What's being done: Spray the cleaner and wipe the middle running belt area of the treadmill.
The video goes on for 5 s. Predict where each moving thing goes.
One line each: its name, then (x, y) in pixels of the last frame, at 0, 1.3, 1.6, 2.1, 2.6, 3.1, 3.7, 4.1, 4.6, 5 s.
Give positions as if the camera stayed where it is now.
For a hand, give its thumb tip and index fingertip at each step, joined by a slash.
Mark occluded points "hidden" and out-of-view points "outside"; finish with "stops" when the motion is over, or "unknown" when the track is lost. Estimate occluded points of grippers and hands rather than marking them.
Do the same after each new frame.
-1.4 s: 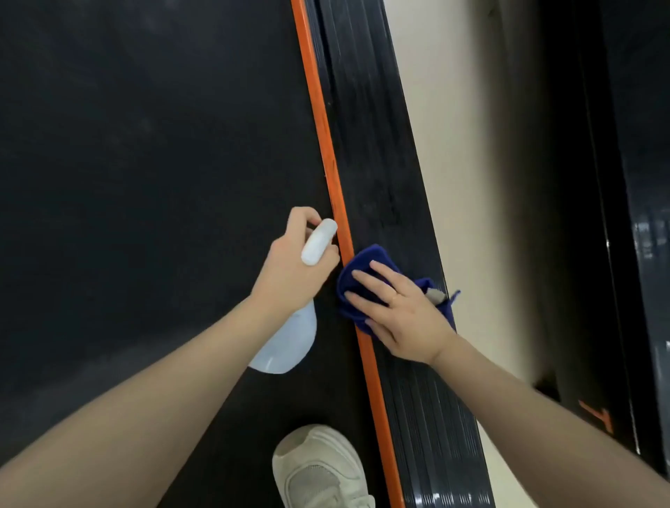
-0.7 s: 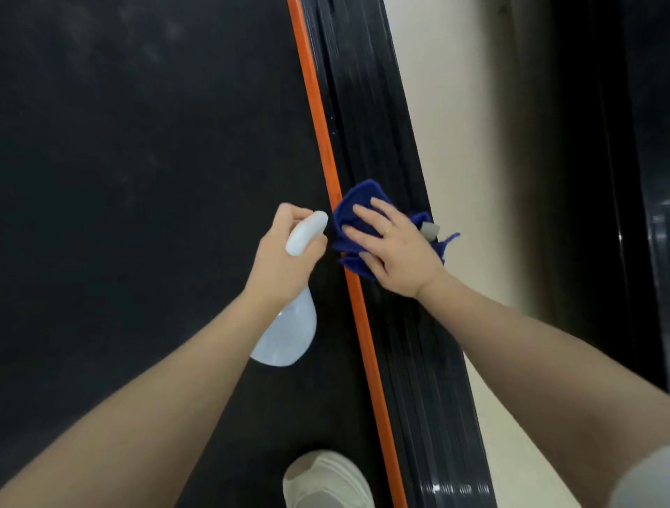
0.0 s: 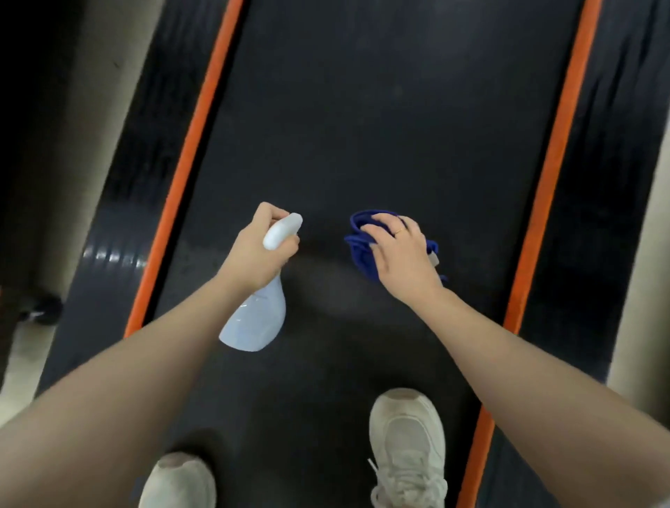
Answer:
translucent white spray bottle: (263, 301) (123, 312) (128, 311) (123, 314) (122, 313) (119, 313) (164, 329) (192, 323) (187, 323) (209, 341)
dark blue cleaning cloth: (373, 243) (234, 244) (214, 283) (197, 247) (220, 230) (214, 257) (274, 252) (288, 269) (313, 252) (302, 297)
left hand: (297, 237)/(290, 225) (126, 258)/(112, 232) (134, 271)/(129, 234) (130, 273)/(126, 237) (127, 273)/(125, 237) (126, 272)/(125, 236) (202, 268)/(202, 262) (213, 257)/(215, 255) (210, 258)/(210, 256) (248, 276)/(246, 273)
right hand: (377, 244)/(366, 222) (245, 274)/(217, 252) (204, 300)/(190, 281) (179, 261)/(182, 250) (219, 234)/(212, 221) (208, 269)/(200, 251) (277, 255)/(266, 240) (294, 274)/(280, 255) (319, 253)/(310, 232) (310, 322)/(298, 293)

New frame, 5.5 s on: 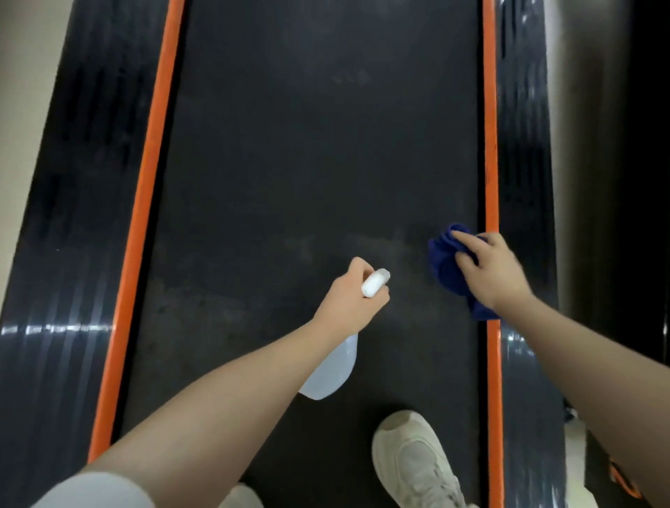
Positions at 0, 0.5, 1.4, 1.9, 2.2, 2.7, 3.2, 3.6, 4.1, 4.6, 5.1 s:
translucent white spray bottle: (337, 356) (277, 323) (242, 324) (302, 324) (340, 326) (356, 334) (371, 332) (369, 321) (396, 299) (420, 350) (389, 294)
dark blue cleaning cloth: (454, 264) (327, 278) (328, 237) (387, 225) (394, 241) (419, 235) (419, 264) (403, 248) (440, 247) (516, 265) (427, 243)
left hand: (384, 285)/(373, 278) (280, 242)/(271, 250) (298, 244)/(286, 246) (320, 238)/(305, 245) (356, 244)/(344, 248) (379, 254)/(366, 257) (388, 252)/(375, 256) (385, 244)/(368, 248) (412, 226)/(397, 232) (463, 290)/(445, 288) (403, 217)/(389, 225)
right hand: (460, 250)/(455, 228) (321, 305)/(301, 284) (325, 252)/(313, 235) (379, 231)/(375, 214) (392, 252)/(381, 233) (416, 245)/(410, 226) (416, 275)/(406, 256) (395, 266)/(384, 246) (440, 253)/(426, 239) (524, 245)/(528, 222) (415, 252)/(409, 230)

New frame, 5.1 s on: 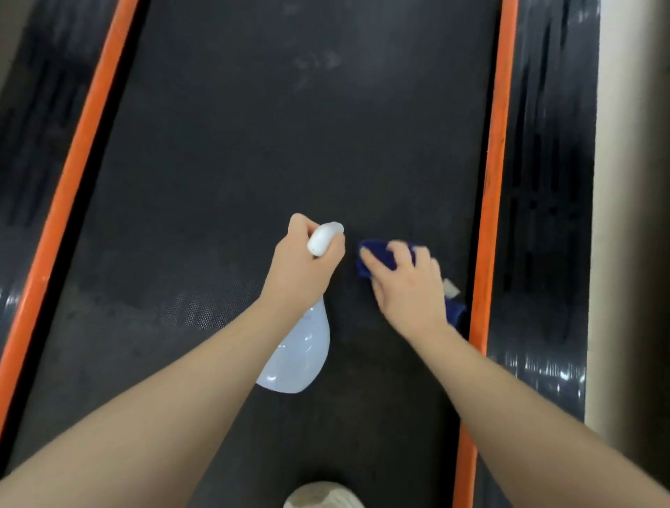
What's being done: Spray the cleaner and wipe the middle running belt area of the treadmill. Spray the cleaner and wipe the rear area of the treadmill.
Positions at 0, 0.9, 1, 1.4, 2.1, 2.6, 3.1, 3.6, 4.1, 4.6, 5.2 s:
translucent white spray bottle: (305, 330) (328, 301) (325, 305) (301, 341) (322, 288) (312, 345) (248, 395) (73, 457) outside outside outside
dark blue cleaning cloth: (396, 266) (447, 182) (432, 228) (437, 276) (450, 164) (419, 283) (391, 302) (248, 314) (69, 372) outside outside
left hand: (336, 231)/(320, 240) (368, 210)/(351, 211) (368, 216)/(351, 217) (341, 251)/(325, 252) (352, 199)/(338, 206) (358, 251)/(340, 251) (294, 294)/(277, 294) (72, 347)/(68, 352) outside outside outside
right hand: (381, 276)/(373, 248) (441, 205)/(443, 170) (420, 257)/(419, 221) (428, 306)/(428, 266) (447, 181)/(446, 146) (412, 320)/(415, 280) (374, 310)/(383, 273) (235, 327)/(231, 290) (48, 345)/(54, 311) outside outside

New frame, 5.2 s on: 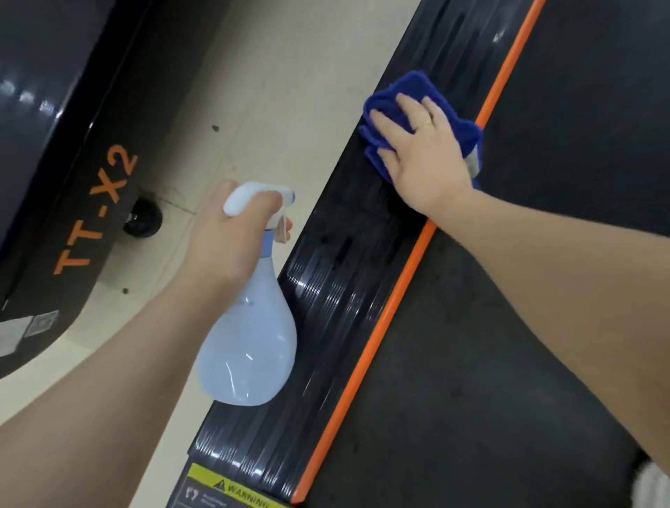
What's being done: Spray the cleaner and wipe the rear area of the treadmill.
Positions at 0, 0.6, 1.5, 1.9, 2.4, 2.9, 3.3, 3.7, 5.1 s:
translucent white spray bottle: (254, 309) (243, 362) (538, 408) (474, 349) (438, 295) (439, 317) (422, 305) (439, 319) (498, 320)
dark blue cleaning cloth: (415, 126) (403, 180) (665, 377) (553, 255) (500, 264) (504, 269) (498, 267) (513, 276) (610, 283)
left hand: (284, 191)/(285, 197) (279, 244)/(279, 233) (585, 291)/(549, 292) (516, 241)/(489, 242) (464, 193)/(453, 203) (472, 223)/(468, 232) (487, 221)/(462, 211) (522, 264)/(505, 231) (602, 259)/(580, 233)
right hand: (386, 147)/(382, 113) (379, 198)/(364, 156) outside (544, 258)/(544, 222) (458, 275)/(430, 250) (466, 273)/(427, 252) (481, 268)/(443, 240) (508, 279)/(469, 249) (624, 272)/(599, 235)

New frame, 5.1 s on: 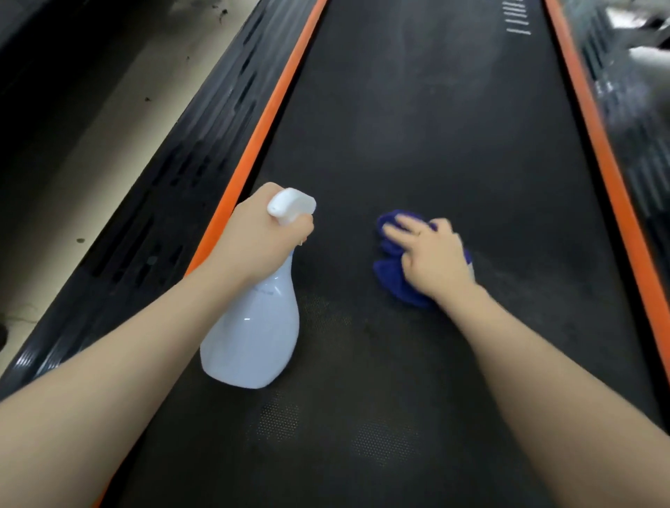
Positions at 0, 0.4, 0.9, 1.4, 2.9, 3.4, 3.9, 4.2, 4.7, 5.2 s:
translucent white spray bottle: (263, 302) (272, 307) (270, 333) (439, 398) (438, 369) (482, 371) (490, 409) (544, 429) (499, 380) (501, 345)
dark blue cleaning cloth: (406, 259) (425, 263) (473, 265) (638, 384) (557, 268) (577, 298) (595, 366) outside (558, 352) (586, 285)
left hand: (309, 214)/(305, 206) (331, 226)/(325, 216) (340, 259)/(336, 260) (518, 317)/(496, 321) (507, 280)/(488, 274) (557, 281)/(531, 277) (568, 329)/(546, 321) (644, 354)/(606, 347) (565, 283)/(541, 284) (571, 262)/(552, 258)
right hand: (405, 244)/(381, 223) (426, 248)/(400, 229) (482, 253)/(467, 220) (661, 365)/(656, 304) (544, 256)/(538, 245) (571, 286)/(560, 283) (579, 330)/(555, 313) outside (530, 353)/(508, 324) (582, 303)/(588, 280)

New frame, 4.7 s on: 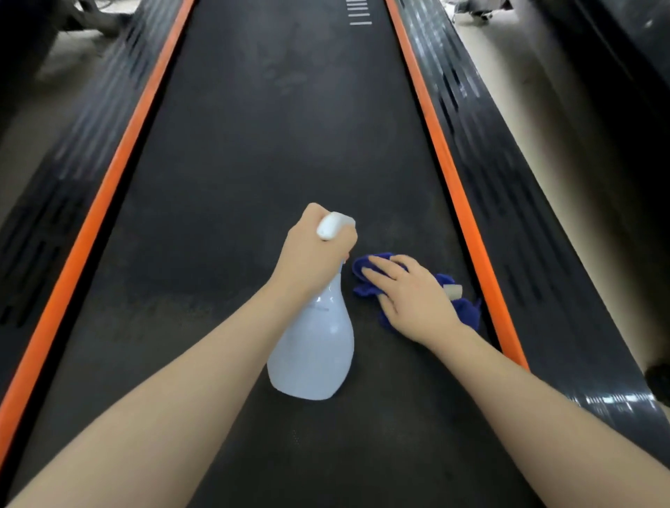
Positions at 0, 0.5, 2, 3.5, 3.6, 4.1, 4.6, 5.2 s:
translucent white spray bottle: (317, 319) (332, 292) (120, 429) outside outside outside outside outside
dark blue cleaning cloth: (403, 287) (426, 225) (272, 287) (59, 466) (24, 493) outside outside outside
left hand: (347, 226)/(337, 233) (369, 208)/(361, 209) (132, 312)/(141, 307) outside outside outside outside outside
right hand: (377, 294)/(366, 275) (425, 241)/(428, 221) (217, 311)/(205, 291) (32, 409)/(28, 389) outside/(0, 407) outside outside outside/(66, 477)

